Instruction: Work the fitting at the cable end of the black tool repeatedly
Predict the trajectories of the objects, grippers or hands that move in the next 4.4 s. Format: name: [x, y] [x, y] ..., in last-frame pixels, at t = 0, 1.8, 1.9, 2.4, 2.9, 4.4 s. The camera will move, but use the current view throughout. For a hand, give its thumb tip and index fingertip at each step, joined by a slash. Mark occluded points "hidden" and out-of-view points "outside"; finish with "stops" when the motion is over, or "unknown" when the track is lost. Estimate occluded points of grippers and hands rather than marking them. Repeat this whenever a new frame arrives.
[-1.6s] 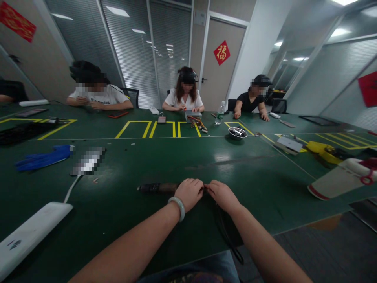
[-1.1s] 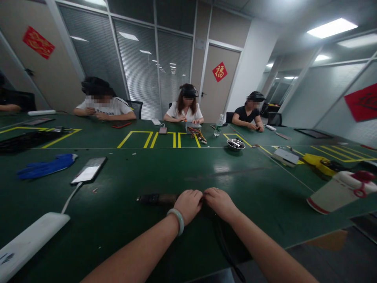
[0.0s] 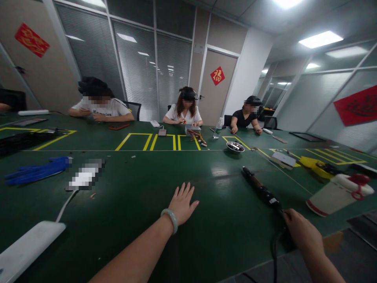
black corded electric screwdriver: [260, 188] [260, 188] [260, 188] [257, 185] [239, 177] [170, 197]
left hand: [198, 201]/[195, 188] [195, 203]/[197, 190] [197, 204]/[197, 189] [197, 203]/[195, 189] [193, 191]/[190, 177] [196, 199]/[200, 190]

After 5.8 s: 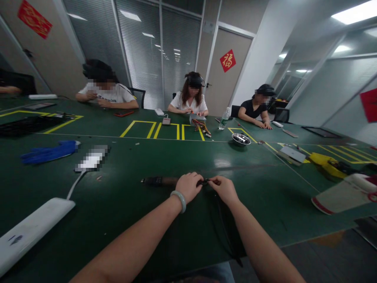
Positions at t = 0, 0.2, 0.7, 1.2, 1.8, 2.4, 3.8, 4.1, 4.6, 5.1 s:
black corded electric screwdriver: [173, 181] [173, 182] [173, 181] [173, 181] [173, 182] [236, 177] stops
left hand: [202, 185]/[202, 181] [203, 186]/[202, 183] [203, 185]/[202, 183] [202, 185]/[201, 183] [204, 187]/[204, 177] [186, 187]/[184, 172] unknown
right hand: [211, 182]/[210, 182] [210, 184]/[209, 183] [209, 186]/[208, 185] [208, 185]/[207, 186] [207, 184]/[205, 183] [262, 196]/[263, 199] [164, 199]/[157, 193] [164, 199]/[157, 192] [169, 198]/[163, 195] [208, 175]/[211, 167]

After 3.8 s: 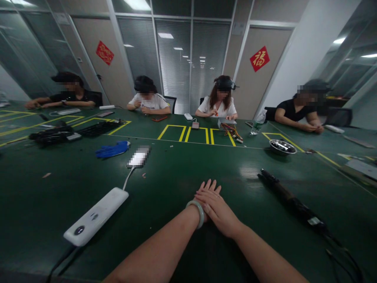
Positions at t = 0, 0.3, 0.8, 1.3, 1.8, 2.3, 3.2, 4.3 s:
black corded electric screwdriver: [289, 197] [289, 197] [289, 197] [289, 197] [287, 195] [223, 194] [203, 192] [207, 190]
right hand: [204, 206]/[195, 197] [204, 206]/[196, 196] [208, 205]/[201, 200] [248, 186]/[251, 177] [294, 206]/[300, 205] [231, 201]/[232, 189] [252, 218]/[253, 219] [245, 194]/[243, 194]

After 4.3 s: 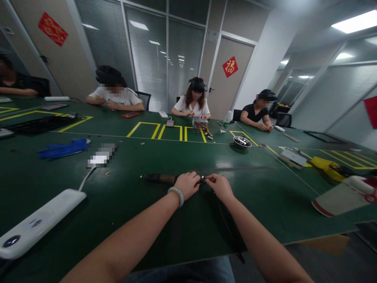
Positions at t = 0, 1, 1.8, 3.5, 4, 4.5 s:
black corded electric screwdriver: [171, 179] [170, 178] [171, 179] [251, 177] stops
right hand: [207, 181]/[206, 181] [204, 186]/[201, 183] [203, 183]/[202, 184] [174, 190]/[166, 186] [176, 190]/[169, 190] [188, 180]/[183, 177]

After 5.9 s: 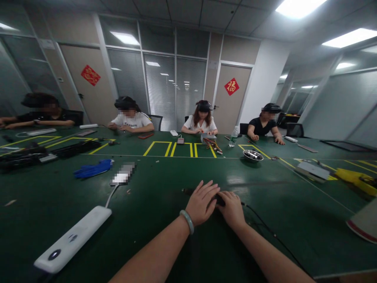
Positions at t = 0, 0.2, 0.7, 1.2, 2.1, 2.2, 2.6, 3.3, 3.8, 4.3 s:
black corded electric screwdriver: [210, 197] [193, 199] [191, 198] [192, 198] [191, 191] [193, 191] [192, 191] stops
left hand: [215, 201]/[220, 190] [216, 203]/[222, 191] [213, 198]/[217, 189] [216, 206]/[217, 200] [213, 199]/[213, 196] stops
right hand: [219, 202]/[216, 194] [205, 201]/[201, 195] [218, 206]/[215, 197] [224, 211]/[227, 218] [220, 200]/[221, 200] stops

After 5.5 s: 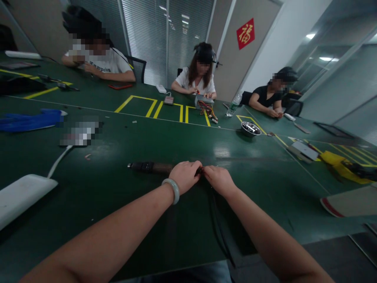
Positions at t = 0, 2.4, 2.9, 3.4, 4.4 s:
black corded electric screwdriver: [166, 168] [273, 177] [273, 177] [273, 177] hidden
right hand: [205, 173]/[203, 173] [174, 182]/[162, 176] [174, 181]/[163, 175] [177, 180]/[164, 174] unknown

